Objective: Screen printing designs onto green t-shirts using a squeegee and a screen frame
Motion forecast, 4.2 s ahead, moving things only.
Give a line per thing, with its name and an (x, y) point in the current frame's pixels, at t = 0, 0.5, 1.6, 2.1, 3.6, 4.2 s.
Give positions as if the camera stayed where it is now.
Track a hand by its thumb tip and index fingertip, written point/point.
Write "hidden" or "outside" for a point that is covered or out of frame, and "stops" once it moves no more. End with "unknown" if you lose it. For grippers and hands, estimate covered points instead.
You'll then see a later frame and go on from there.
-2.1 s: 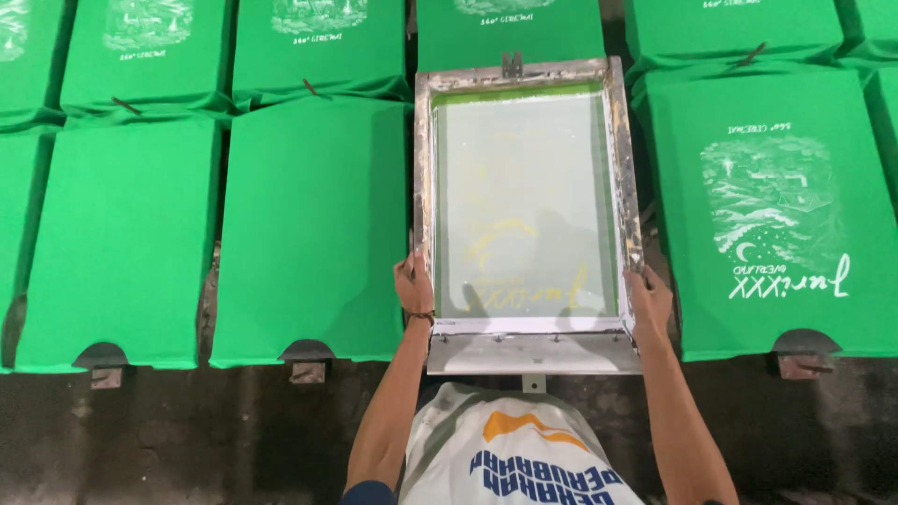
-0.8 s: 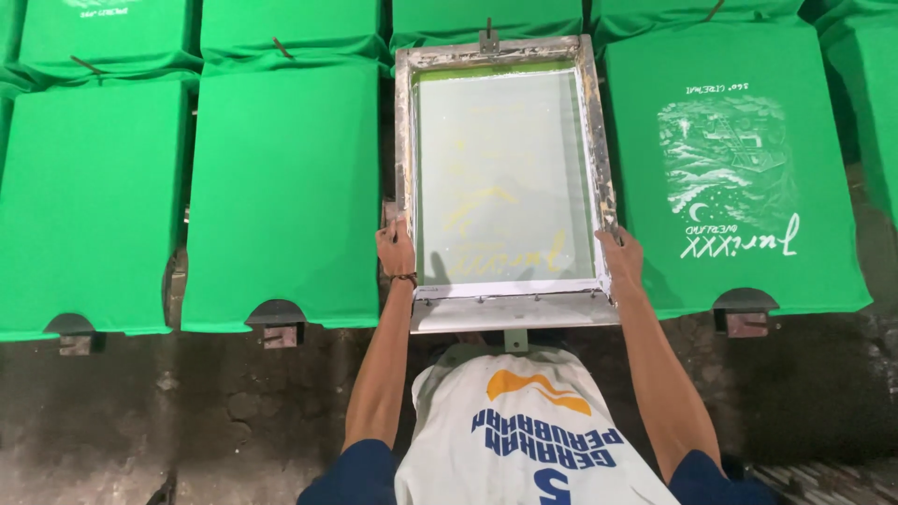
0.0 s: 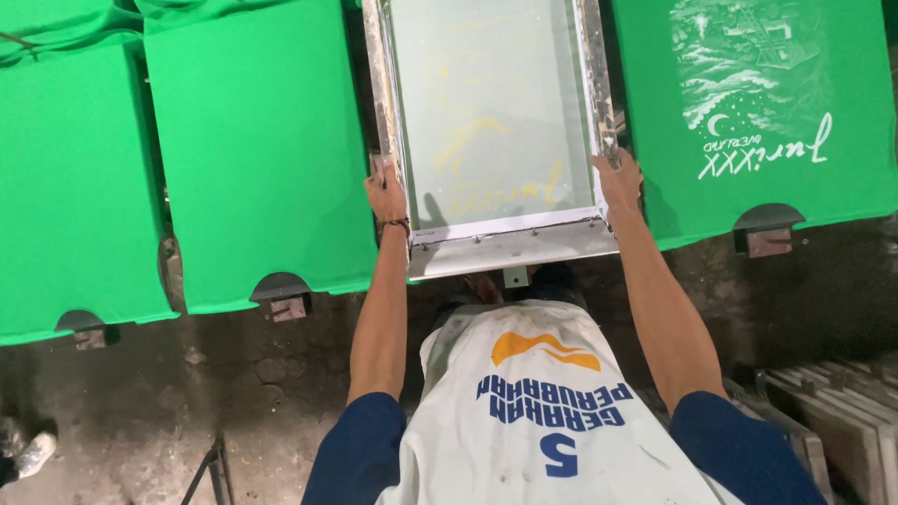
metal-handled squeegee: (512, 250) (513, 241) (519, 234) (520, 238) (519, 231) (508, 222)
left hand: (390, 163)/(383, 175) (392, 154)/(385, 161) (397, 157)/(389, 152) (401, 148)/(392, 145) (401, 164)/(392, 158) (469, 222)/(458, 205)
right hand: (591, 156)/(617, 151) (589, 148)/(619, 142) (591, 148)/(628, 136) (592, 131)/(621, 121) (594, 148)/(615, 136) (573, 242)/(563, 206)

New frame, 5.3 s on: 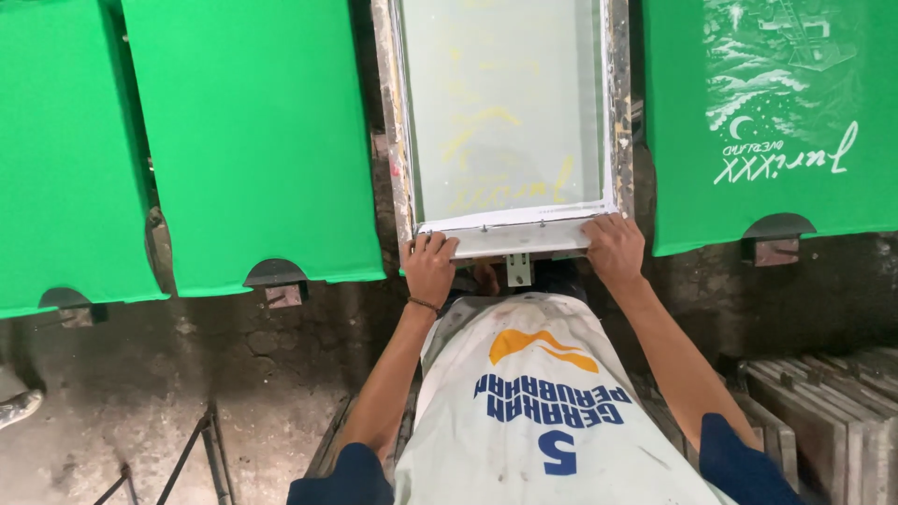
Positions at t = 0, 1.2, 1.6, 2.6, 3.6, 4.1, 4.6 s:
metal-handled squeegee: (519, 238) outside outside outside (537, 197) outside outside
left hand: (447, 250)/(453, 245) outside outside outside (468, 204)/(467, 206) outside outside
right hand: (588, 227)/(586, 232) outside outside outside (608, 197)/(608, 190) outside outside

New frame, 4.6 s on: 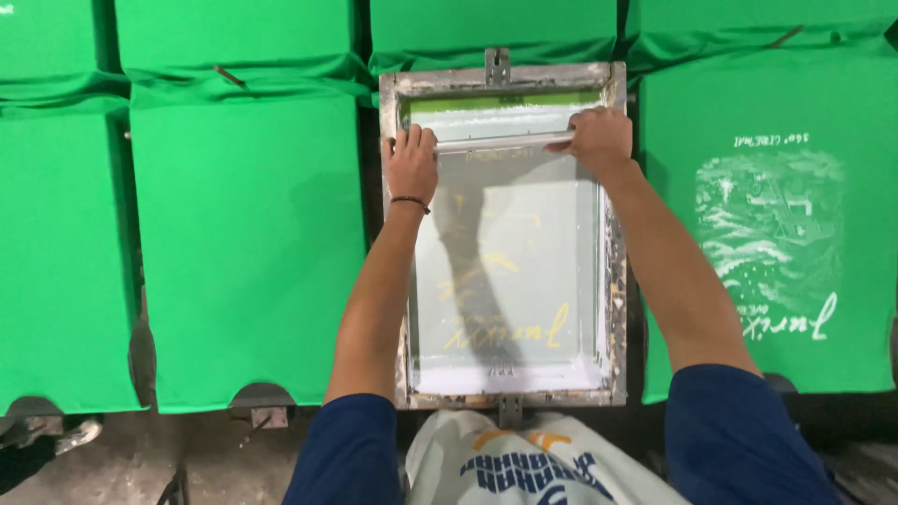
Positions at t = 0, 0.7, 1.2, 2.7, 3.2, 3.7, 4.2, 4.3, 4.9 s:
metal-handled squeegee: (502, 143) (513, 330) (522, 425) (490, 97) (508, 235) (512, 380) (518, 440) (517, 426) (491, 156)
left hand: (433, 146)/(428, 145) (446, 342)/(441, 345) (450, 442)/(451, 438) (415, 111)/(409, 102) (436, 247)/(432, 244) (439, 386)/(437, 391) (443, 455)/(445, 456) (445, 431)/(443, 432) (417, 166)/(415, 168)
right hand: (546, 150)/(574, 134) (568, 333)/(583, 321) (586, 410)/(592, 410) (544, 111)/(568, 91) (559, 242)/(574, 224) (564, 383)/(582, 371) (584, 438)/(588, 428) (580, 426)/(590, 414) (557, 153)/(570, 147)

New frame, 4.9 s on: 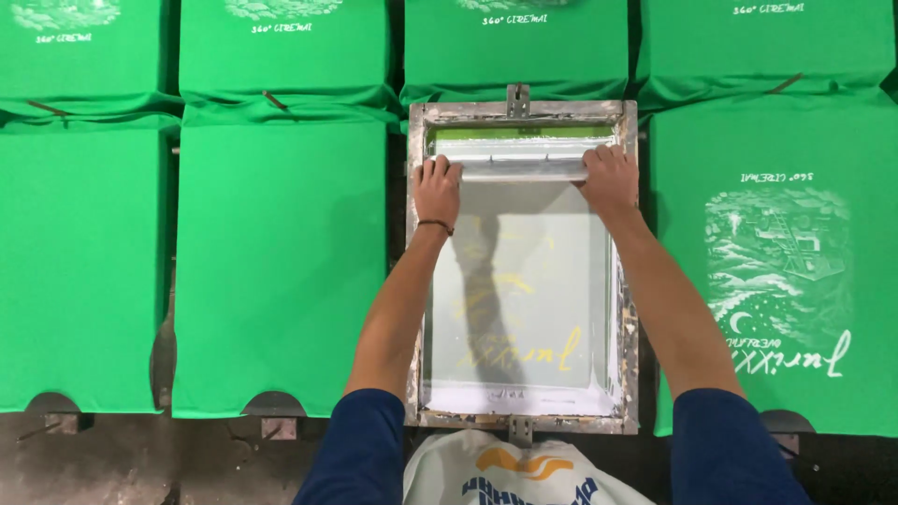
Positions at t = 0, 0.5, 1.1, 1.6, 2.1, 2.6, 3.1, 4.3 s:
metal-handled squeegee: (522, 167) (516, 145) (519, 185) (523, 309) (523, 420) (520, 455) (521, 472) (516, 439)
left hand: (460, 170)/(458, 171) (445, 150)/(444, 142) (452, 189)/(450, 184) (458, 311)/(455, 311) (456, 420)/(452, 423) (449, 461)/(454, 456) (452, 445)/(444, 442) (403, 313)/(397, 309)
right hand: (578, 171)/(589, 165) (568, 150)/(587, 143) (563, 198)/(585, 181) (573, 318)/(590, 304) (575, 427)/(591, 414) (586, 449)/(589, 449) (579, 469)/(595, 451) (619, 332)/(639, 320)

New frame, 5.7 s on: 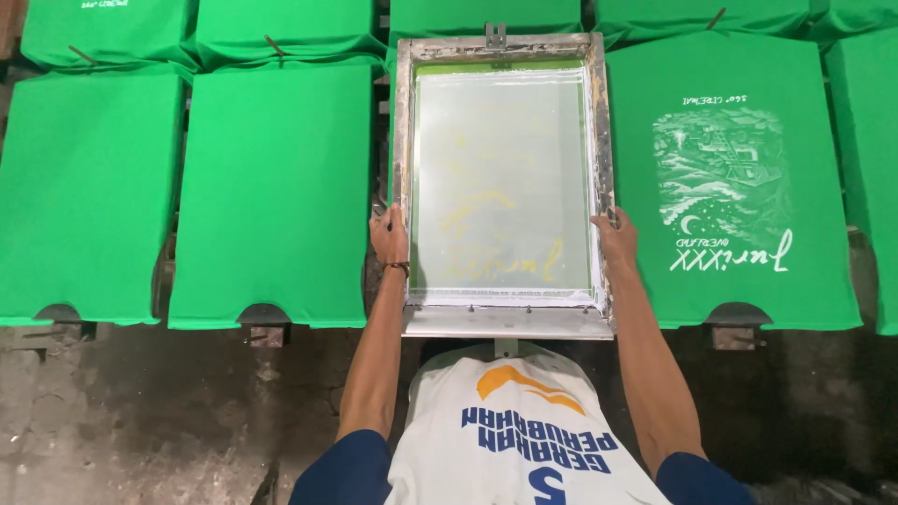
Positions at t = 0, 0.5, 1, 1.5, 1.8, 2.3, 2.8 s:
metal screen printing frame: (504, 182) (507, 192) (504, 192) (509, 187) (515, 176) (520, 168) (523, 162)
metal-handled squeegee: (508, 323) (511, 326) (510, 325) (516, 320) (518, 302) (521, 286) (522, 285)
left hand: (396, 204)/(392, 206) (400, 211)/(396, 215) (403, 213)/(397, 216) (410, 210)/(402, 210) (413, 196)/(412, 197) (416, 183)/(414, 186) (417, 185)/(411, 185)
right hand: (592, 216)/(615, 207) (595, 220)/(616, 211) (591, 220)/(613, 213) (592, 219)/(616, 210) (595, 200)/(617, 191) (597, 186)/(616, 181) (596, 189)/(621, 180)

